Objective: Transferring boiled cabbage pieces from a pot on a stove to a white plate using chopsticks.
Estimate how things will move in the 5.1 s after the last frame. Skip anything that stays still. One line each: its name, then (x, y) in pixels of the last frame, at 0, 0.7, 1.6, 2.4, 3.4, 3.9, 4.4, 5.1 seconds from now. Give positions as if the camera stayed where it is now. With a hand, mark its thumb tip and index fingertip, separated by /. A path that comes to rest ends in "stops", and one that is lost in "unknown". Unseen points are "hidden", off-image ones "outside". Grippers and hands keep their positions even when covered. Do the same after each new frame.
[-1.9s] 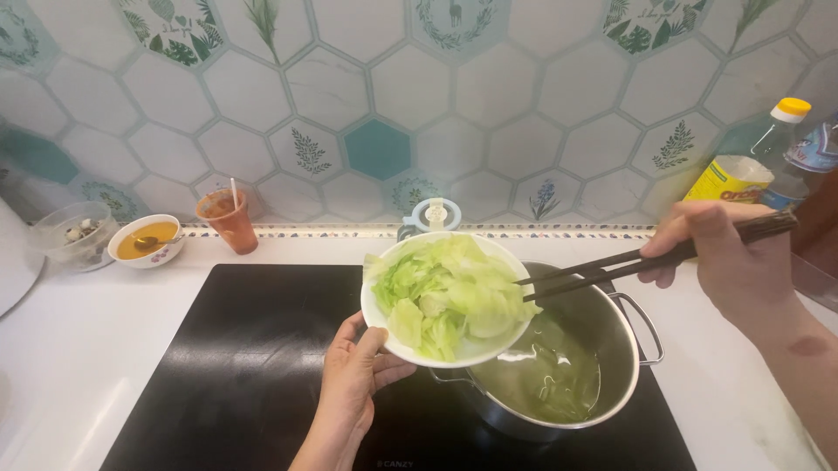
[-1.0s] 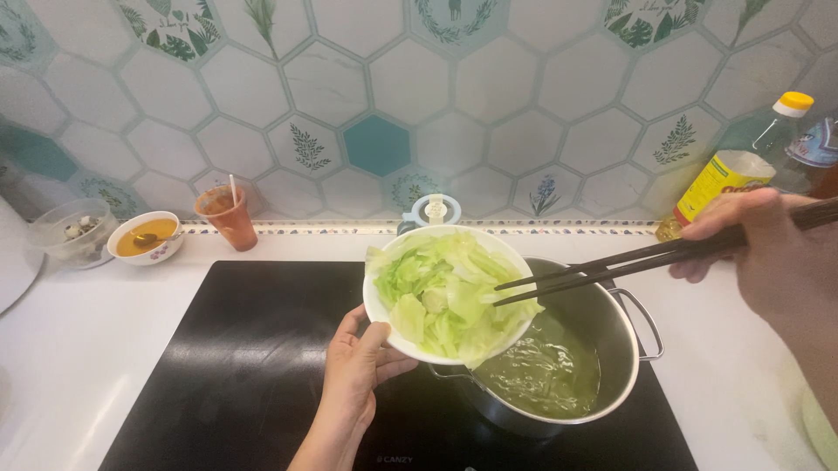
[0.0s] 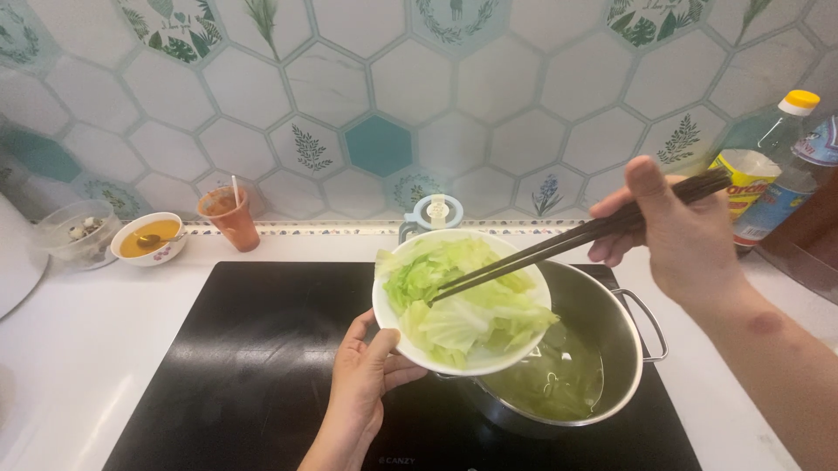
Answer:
white plate of boiled cabbage: (461, 302) (432, 307) (433, 307) (430, 307) (448, 318) (468, 324) (463, 322) (449, 336)
pair of long dark chopsticks: (583, 235) (650, 324) (626, 287) (568, 334) (712, 254) (593, 351) (667, 259) (688, 268)
clump of boiled cabbage leaves: hidden hidden hidden hidden (571, 257) (454, 273) (455, 275) (444, 283)
left hand: (394, 329)/(392, 310) (364, 334)/(364, 313) (363, 332)/(362, 314) (362, 334)/(360, 315) (376, 335)/(376, 317) (393, 340)/(395, 316) (389, 341)/(392, 320) (369, 353)/(375, 331)
right hand: (648, 163)/(612, 214) (639, 290)/(632, 304) (641, 264)/(628, 276) (554, 323)/(546, 329) (823, 222)/(779, 256) (591, 413)/(581, 361) (753, 238)/(717, 250) (744, 234)/(699, 261)

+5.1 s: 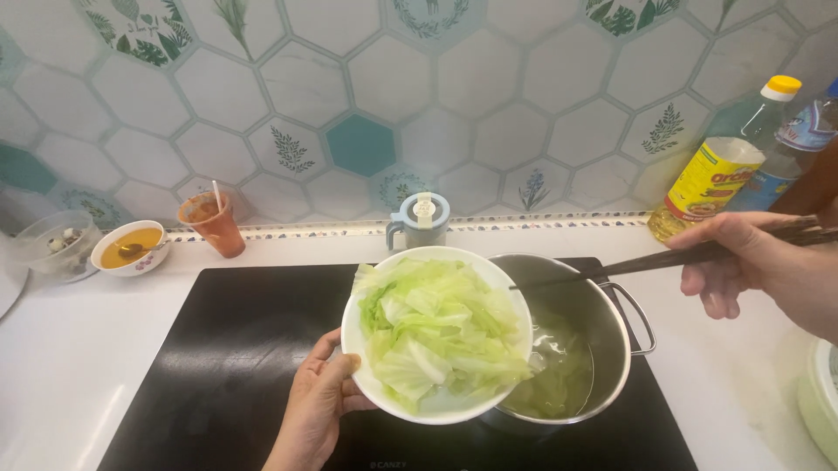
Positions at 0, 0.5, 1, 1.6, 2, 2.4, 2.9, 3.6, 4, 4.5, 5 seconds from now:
white plate of boiled cabbage: (436, 335) (434, 326) (426, 319) (419, 321) (418, 324) (432, 329) (450, 338) (448, 336) (452, 335) (437, 332) (431, 328)
pair of long dark chopsticks: (674, 258) (658, 310) (574, 356) (585, 318) (658, 283) (691, 259) (573, 210) (648, 178) (595, 224) (677, 223) (582, 345)
boiled cabbage leaf: hidden hidden hidden hidden (530, 288) (556, 280) (453, 262) (466, 259) (462, 266) (450, 267) hidden
left hand: (354, 357)/(360, 333) (351, 350)/(358, 326) (344, 347)/(351, 320) (336, 347)/(344, 323) (336, 349)/(345, 327) (353, 352)/(358, 327) (366, 361)/(370, 331) (364, 362)/(368, 334) (369, 357)/(373, 326) (356, 354)/(360, 328) (349, 349)/(353, 322)
right hand: (729, 222)/(685, 250) (646, 298)/(641, 302) (561, 339)/(546, 339) (601, 282)/(581, 306) (750, 232)/(679, 276) (788, 196)/(720, 258) (641, 117)/(589, 191) (731, 66)/(660, 171) (657, 149)/(608, 213) (724, 179)/(709, 194) (570, 327)/(561, 334)

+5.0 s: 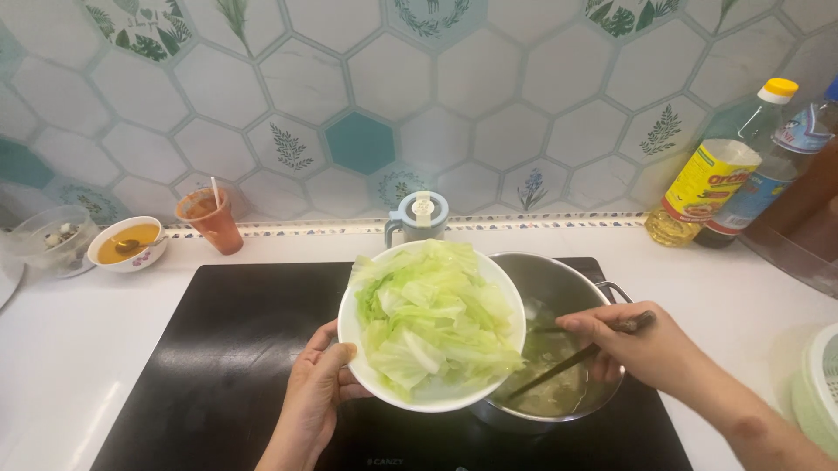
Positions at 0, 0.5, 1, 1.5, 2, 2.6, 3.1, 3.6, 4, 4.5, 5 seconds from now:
pair of long dark chopsticks: (583, 344) (592, 315) (690, 282) (679, 246) (665, 208) (658, 218) (678, 267) (582, 317) (600, 301) (677, 259) (509, 265)
boiled cabbage leaf: hidden hidden (557, 280) (533, 252) (477, 272) (471, 271) hidden hidden hidden hidden hidden
narrow boiled cabbage strip: hidden hidden hidden hidden hidden hidden hidden hidden hidden (549, 274) (359, 303)
left hand: (349, 347)/(354, 320) (350, 347)/(355, 323) (353, 339)/(359, 320) (351, 345)/(360, 322) (354, 355)/(360, 330) (355, 348)/(358, 328) (354, 354)/(375, 342) stops
right hand: (571, 327)/(561, 333) (602, 287)/(586, 306) (755, 239)/(708, 278) (813, 184)/(728, 239) (714, 138)/(672, 201) (727, 149)/(675, 205) (701, 232)/(686, 232) (573, 297)/(561, 305) (616, 267)/(591, 292) (775, 209)/(709, 260) (591, 190)/(542, 247)

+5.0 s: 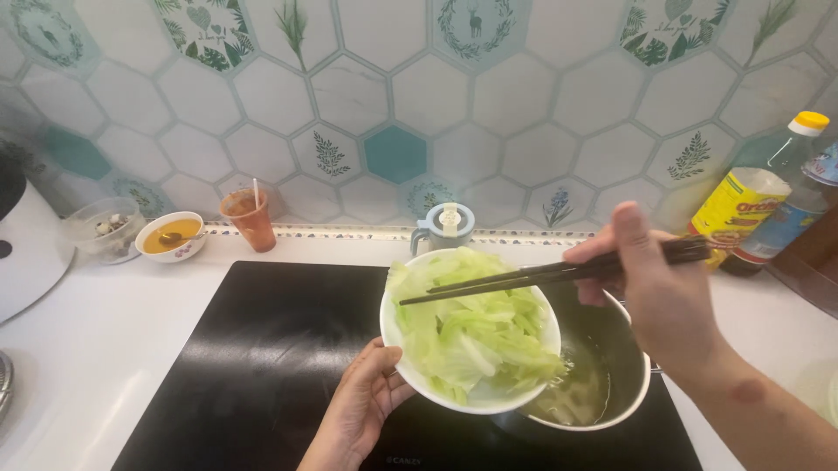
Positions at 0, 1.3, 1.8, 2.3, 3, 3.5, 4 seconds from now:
pair of long dark chopsticks: (557, 272) (690, 344) (636, 338) (620, 353) (645, 335) (707, 297) (601, 255)
small pale cabbage piece: hidden hidden hidden hidden hidden (570, 281) (428, 289)
right hand: (645, 204)/(590, 256) (692, 324)/(685, 319) (622, 330)/(613, 331) (606, 346)/(599, 341) (677, 302)/(644, 328) (808, 248)/(740, 296) (662, 199)/(622, 238)

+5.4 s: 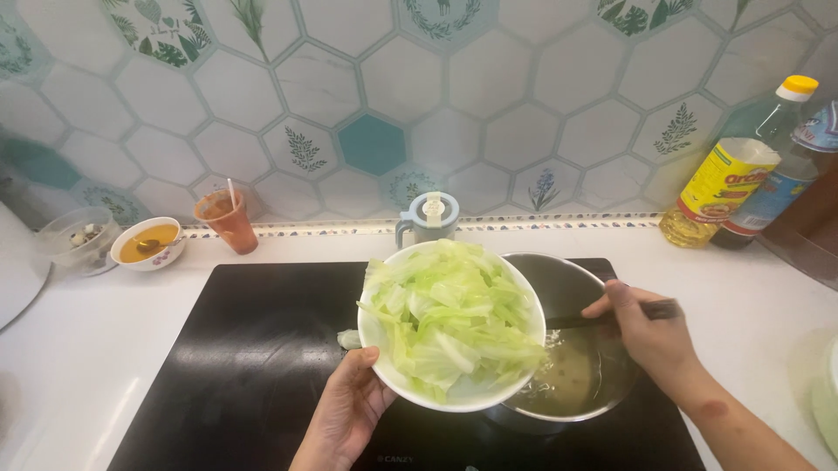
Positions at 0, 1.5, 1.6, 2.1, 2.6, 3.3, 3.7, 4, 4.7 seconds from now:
white plate of boiled cabbage: (452, 327) (437, 324) (431, 321) (435, 324) (448, 332) stops
pair of long dark chopsticks: (605, 317) (617, 360) (590, 361) (630, 317) (666, 237) (651, 232) (673, 323) (608, 351) (659, 287)
small green cabbage piece: hidden hidden hidden hidden (524, 250) (458, 263) hidden hidden hidden
right hand: (605, 290)/(588, 314) (620, 363)/(608, 346) (591, 363)/(582, 349) (656, 280)/(630, 314) (800, 205)/(761, 238) (772, 166)/(704, 215) (680, 309)/(671, 306) (599, 326)/(600, 334) (681, 254)/(674, 260)

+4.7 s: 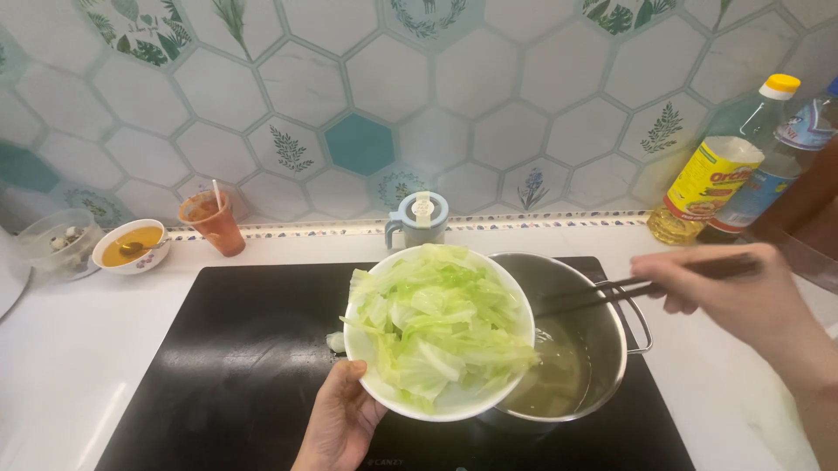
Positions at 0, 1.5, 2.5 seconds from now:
white plate of boiled cabbage: (439, 334) (439, 334) (484, 314)
pair of long dark chopsticks: (642, 285) (613, 251) hidden
left hand: (357, 362)/(375, 357) (358, 362)/(380, 354) (393, 344)/(419, 334)
right hand: (663, 253)/(656, 258) (668, 204)/(633, 234) (614, 406)/(598, 351)

